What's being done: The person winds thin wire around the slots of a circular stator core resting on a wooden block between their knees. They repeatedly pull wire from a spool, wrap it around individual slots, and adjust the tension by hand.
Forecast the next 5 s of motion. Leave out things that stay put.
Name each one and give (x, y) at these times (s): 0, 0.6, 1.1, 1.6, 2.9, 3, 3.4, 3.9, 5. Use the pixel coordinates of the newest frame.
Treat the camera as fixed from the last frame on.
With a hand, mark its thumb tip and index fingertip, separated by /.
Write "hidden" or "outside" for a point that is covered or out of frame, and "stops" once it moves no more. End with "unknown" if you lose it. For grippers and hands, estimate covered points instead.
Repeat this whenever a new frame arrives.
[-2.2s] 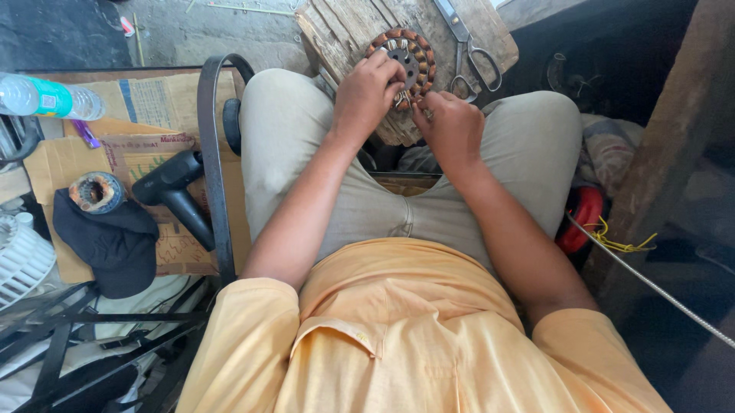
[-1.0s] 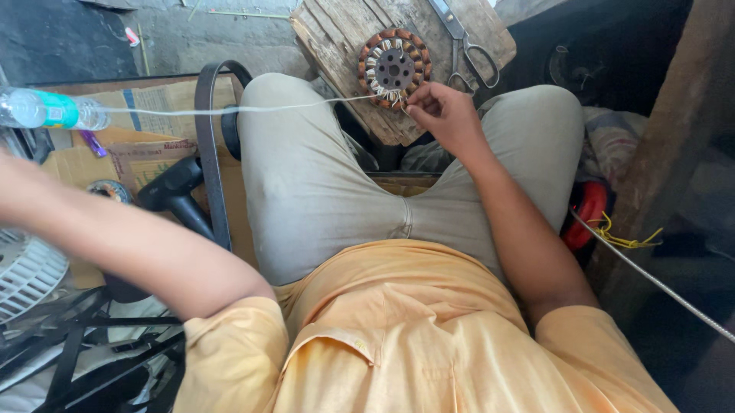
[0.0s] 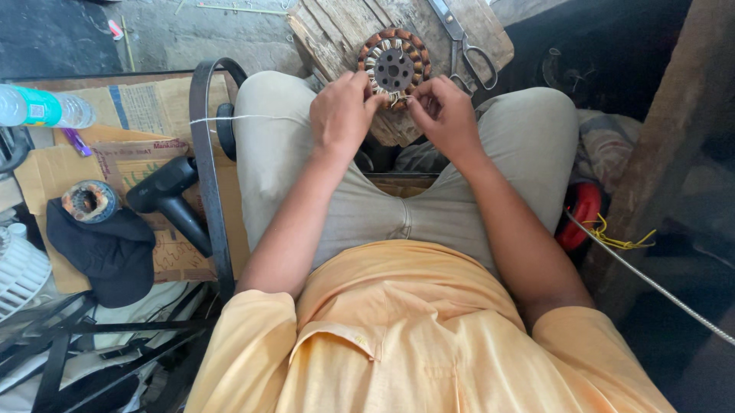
thin white binding thread: (262, 117) (272, 114) (271, 109) (380, 76) (372, 92) (373, 100) (422, 107) (448, 84) (411, 93)
left hand: (383, 96)/(366, 94) (386, 56)/(391, 62) (404, 69)/(407, 72) (375, 50)/(374, 53) (461, 137)/(462, 123) (462, 152)/(462, 138) (454, 197)/(449, 186) (397, 177)/(445, 161) (410, 72)/(413, 68)
right hand: (410, 100)/(417, 97) (404, 107)/(412, 103) (406, 99)/(410, 81) (421, 100)/(423, 109) (491, 90)/(479, 88) (482, 83)/(461, 87) (446, 102)/(432, 100) (471, 89)/(463, 78) (436, 120)/(439, 119)

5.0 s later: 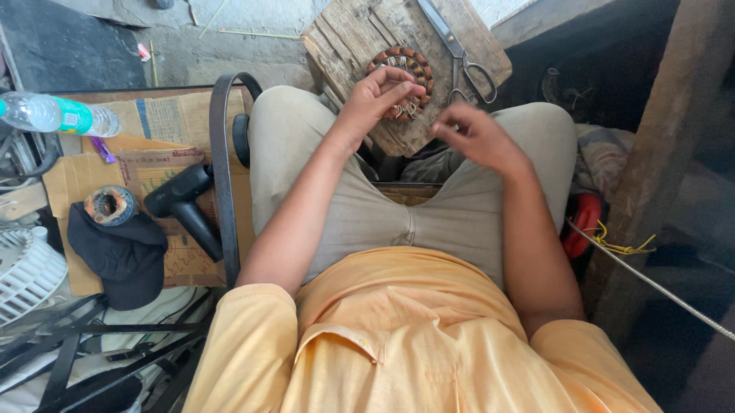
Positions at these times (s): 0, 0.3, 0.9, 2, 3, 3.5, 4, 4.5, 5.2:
thin white binding thread: (411, 106) (436, 105) (427, 96) (431, 104) (427, 109) stops
left hand: (410, 86)/(413, 83) (426, 106)/(426, 100) (418, 93)/(424, 89) (405, 101)/(405, 94) (402, 106)/(404, 96) (401, 125)/(406, 98) (398, 124)/(404, 99) (398, 127)/(408, 96) (399, 126)/(402, 82)
right hand: (435, 130)/(438, 130) (451, 97)/(451, 87) (432, 99)/(432, 97) (448, 105)/(449, 97) (447, 109)/(447, 101) (444, 110)/(444, 103) (444, 110)/(444, 105) (441, 110)/(440, 103) (434, 113)/(438, 105)

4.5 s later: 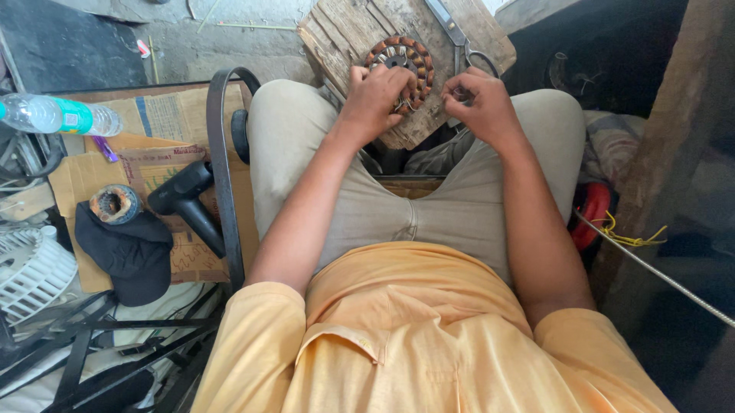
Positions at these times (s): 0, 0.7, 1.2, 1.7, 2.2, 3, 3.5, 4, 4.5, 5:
thin white binding thread: (430, 101) (427, 102) (416, 109) (396, 104) (241, 68) (406, 104) (399, 93) (393, 77) (406, 81) (394, 63)
left hand: (401, 120)/(411, 88) (402, 119)/(404, 73) (398, 92)/(395, 82) (380, 54)/(376, 61) (5, 69)/outside (382, 97)/(388, 88) (388, 69)/(386, 67) (377, 50)/(373, 49) (409, 42)/(407, 42) (369, 4)/(378, 9)
right hand: (445, 101)/(445, 94) (439, 104)/(442, 96) (421, 117)/(435, 117) (409, 117)/(424, 115) (417, 117)/(412, 116) (423, 104)/(419, 95) (415, 120)/(412, 100) (408, 107)/(413, 105) (414, 96)/(407, 95) (409, 109)/(411, 98)

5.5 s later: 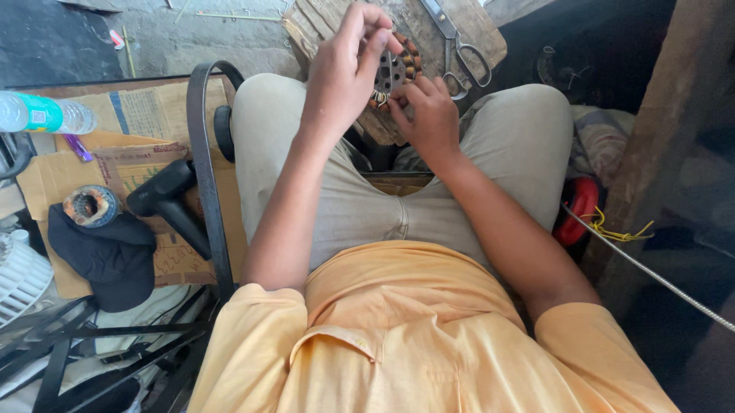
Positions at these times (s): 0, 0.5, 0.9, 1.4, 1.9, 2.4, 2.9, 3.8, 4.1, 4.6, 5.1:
round stator with copper coils: (393, 69) (389, 67) (389, 70) (393, 71) (397, 78) (401, 86) stops
thin white binding thread: (390, 71) (387, 66) (387, 68) (395, 74) (410, 78) (427, 82) (430, 116) (482, 157) (455, 186) (448, 169) (432, 147)
left hand: (386, 28)/(384, 21) (368, 33)/(369, 29) (371, 32)/(378, 24) (393, 49)/(403, 35) (414, 71)/(424, 63) (410, 59)/(413, 49) (405, 59)/(411, 51) (421, 107)/(418, 97) (423, 105)/(425, 96) (420, 91)/(454, 53) (410, 73)/(416, 56)
right hand: (394, 103)/(398, 97) (398, 102)/(403, 96) (398, 103)/(407, 99) (394, 96)/(406, 96) (408, 91)/(413, 75) (442, 113)/(431, 113) (459, 164)/(453, 181) (543, 214)/(536, 215) (495, 269)/(498, 241) (445, 108)/(463, 74) (443, 71)/(445, 67)

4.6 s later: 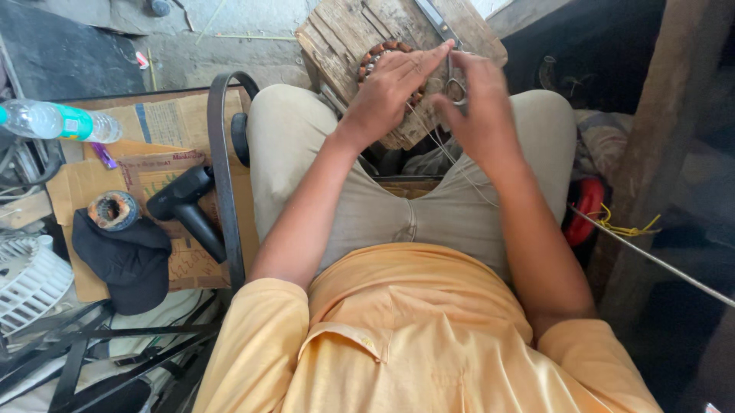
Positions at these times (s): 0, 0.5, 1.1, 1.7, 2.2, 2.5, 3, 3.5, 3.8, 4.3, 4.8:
thin white binding thread: (446, 154) (431, 137) (437, 143) (437, 143) (439, 146) (437, 146) (438, 145) (432, 139) (430, 137) (412, 106) (389, 80)
left hand: (418, 83)/(446, 44) (409, 69)/(414, 53) (410, 70)/(411, 66) (402, 93)/(399, 81) (396, 99)/(393, 92) (397, 98)/(392, 91) (397, 96)/(393, 89) (395, 90)/(395, 84) (395, 92)/(394, 84) (396, 91)/(392, 74) (254, 9)/(248, 1)
right hand: (440, 96)/(455, 62) (440, 66)/(442, 63) (424, 75)/(437, 70) (416, 95)/(432, 93) (430, 82)/(444, 87) (433, 82)/(446, 88) (429, 79)/(442, 87) (417, 98)/(430, 98) (414, 97)/(427, 98) (403, 110)/(415, 103) (416, 129)/(415, 124)

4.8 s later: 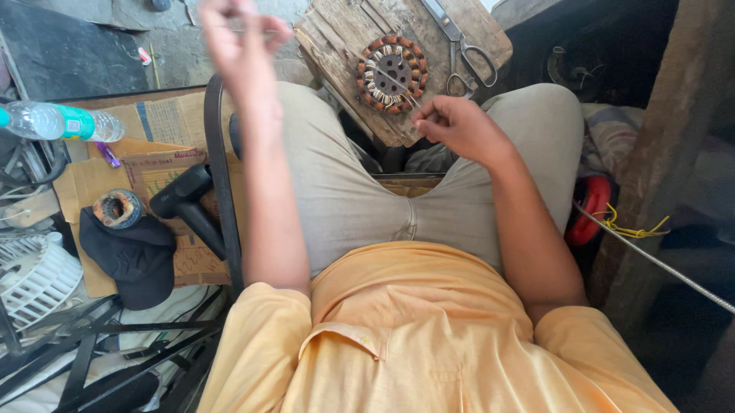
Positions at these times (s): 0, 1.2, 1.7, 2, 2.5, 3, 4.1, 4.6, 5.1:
thin white binding thread: (388, 78) (399, 92) (376, 73) (387, 73) (409, 97) (414, 103) (408, 87) (446, 98) (443, 72)
left hand: (246, 10)/(240, 1) (383, 82)/(385, 78) (341, 49)/(343, 53) (363, 44)/(361, 48) (407, 90)/(403, 84) (387, 55)/(380, 53) (400, 48)/(389, 12) (433, 95)/(436, 29) (441, 121)/(441, 39)
right hand: (417, 127)/(417, 122) (415, 108)/(418, 101) (407, 106)/(416, 101) (408, 105)/(415, 101) (416, 114)/(414, 101) (446, 139)/(432, 138) (436, 138)/(437, 142) (473, 110)/(463, 103) (448, 89)/(439, 96)

